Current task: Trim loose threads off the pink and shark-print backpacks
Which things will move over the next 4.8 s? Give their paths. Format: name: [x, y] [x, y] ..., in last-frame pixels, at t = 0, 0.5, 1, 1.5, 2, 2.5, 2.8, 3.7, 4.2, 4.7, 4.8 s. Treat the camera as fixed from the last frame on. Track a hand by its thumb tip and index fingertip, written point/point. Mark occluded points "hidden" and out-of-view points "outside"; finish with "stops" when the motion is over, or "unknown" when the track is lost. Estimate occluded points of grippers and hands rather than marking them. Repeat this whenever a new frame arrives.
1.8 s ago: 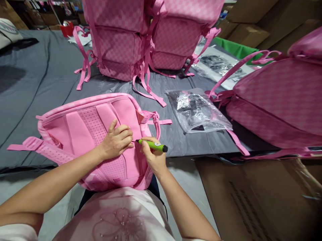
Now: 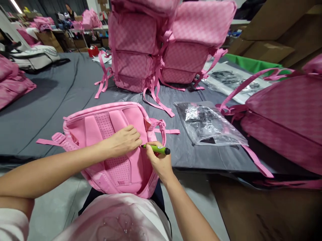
pink backpack with mesh back padding: [112, 149] [98, 173] [124, 188] [128, 175] [130, 168] [128, 167] [128, 166] [127, 163] [126, 162] [123, 161] [123, 161]
green pen-shaped thread trimmer: [156, 149] [184, 225] [133, 174] [138, 169] [143, 155] [138, 143] [142, 148] [139, 143] [137, 144] [135, 141] [137, 143]
left hand: [137, 143]/[135, 144] [136, 179]/[120, 176] [115, 143]/[121, 122] [128, 146]/[137, 115] [131, 134]/[142, 117] [132, 134]/[141, 114] [132, 136]/[142, 114] [130, 129]/[142, 114] [129, 129]/[142, 114] [130, 127]/[141, 114] [130, 126]/[141, 114]
right hand: [147, 146]/[145, 147] [150, 189]/[149, 187] [126, 168]/[116, 161] [133, 162]/[126, 155] [135, 154]/[134, 142] [131, 145]/[127, 144] [137, 147]/[131, 145] [134, 144]/[130, 142] [134, 144]/[132, 144] [130, 142]/[129, 141] [131, 141]/[130, 142]

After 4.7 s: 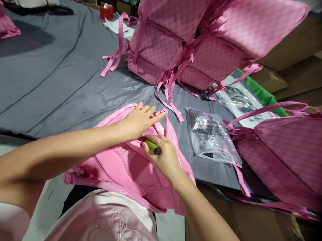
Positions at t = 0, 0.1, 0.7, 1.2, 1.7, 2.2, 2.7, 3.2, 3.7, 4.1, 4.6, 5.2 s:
pink backpack with mesh back padding: [131, 164] [131, 164] [129, 161] [128, 159] [128, 158] [129, 157] [131, 157] [132, 156] [133, 156] [132, 156] [135, 159] [144, 168]
left hand: [146, 125]/[165, 113] [147, 124]/[165, 113] [146, 123]/[164, 112] [146, 124]/[164, 112] [147, 122]/[163, 112] [145, 124]/[163, 111] [146, 127]/[164, 112] [146, 127]/[164, 112] [145, 128]/[163, 112] [146, 126]/[163, 112] [145, 125]/[164, 113] [129, 126]/[152, 103]
right hand: [146, 144]/[144, 143] [146, 144]/[144, 144] [145, 143]/[142, 140] [145, 141]/[142, 139] [148, 145]/[145, 139] [146, 143]/[143, 141] [147, 143]/[146, 141] [151, 145]/[145, 142] [151, 144]/[146, 142] [151, 143]/[145, 139] [150, 142]/[145, 142] [141, 143]/[139, 133]

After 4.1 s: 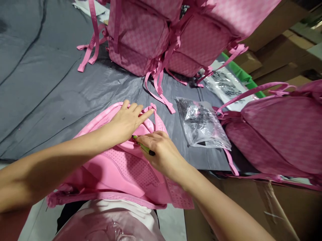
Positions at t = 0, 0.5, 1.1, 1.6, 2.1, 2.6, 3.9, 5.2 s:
pink backpack with mesh back padding: [123, 164] [128, 167] [140, 177] [141, 175] [139, 174] [138, 172] [135, 169] [136, 169]
green pen-shaped thread trimmer: [145, 147] [144, 146] [137, 149] [137, 147] [135, 145] [138, 145] [135, 142] [132, 141]
left hand: [136, 126]/[152, 109] [135, 126]/[154, 110] [116, 131]/[139, 100] [112, 125]/[138, 102] [112, 124]/[137, 101] [113, 125]/[137, 101] [113, 124]/[135, 101] [115, 125]/[134, 103]
right hand: [143, 146]/[136, 143] [142, 147]/[137, 147] [132, 151]/[127, 139] [132, 149]/[126, 139] [128, 141]/[125, 136] [130, 144]/[124, 135] [130, 144]/[123, 136] [126, 142]/[119, 134]

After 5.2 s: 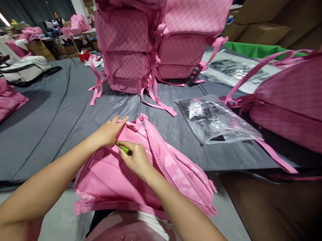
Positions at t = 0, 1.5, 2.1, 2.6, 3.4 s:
pink backpack with mesh back padding: [136, 174] [131, 173] [124, 191] [125, 182] [126, 176]
green pen-shaped thread trimmer: [124, 149] [239, 139] [150, 161] [146, 142] hidden
small black card: [218, 139] [212, 140] [130, 157] [123, 148] hidden
left hand: [113, 139]/[124, 119] [114, 136]/[122, 119] [118, 168]/[120, 159] [101, 154]/[92, 141] [101, 155]/[92, 143]
right hand: [119, 150]/[113, 145] [219, 133]/[219, 137] [140, 156]/[135, 160] [124, 149]/[123, 151] [105, 145]/[108, 146]

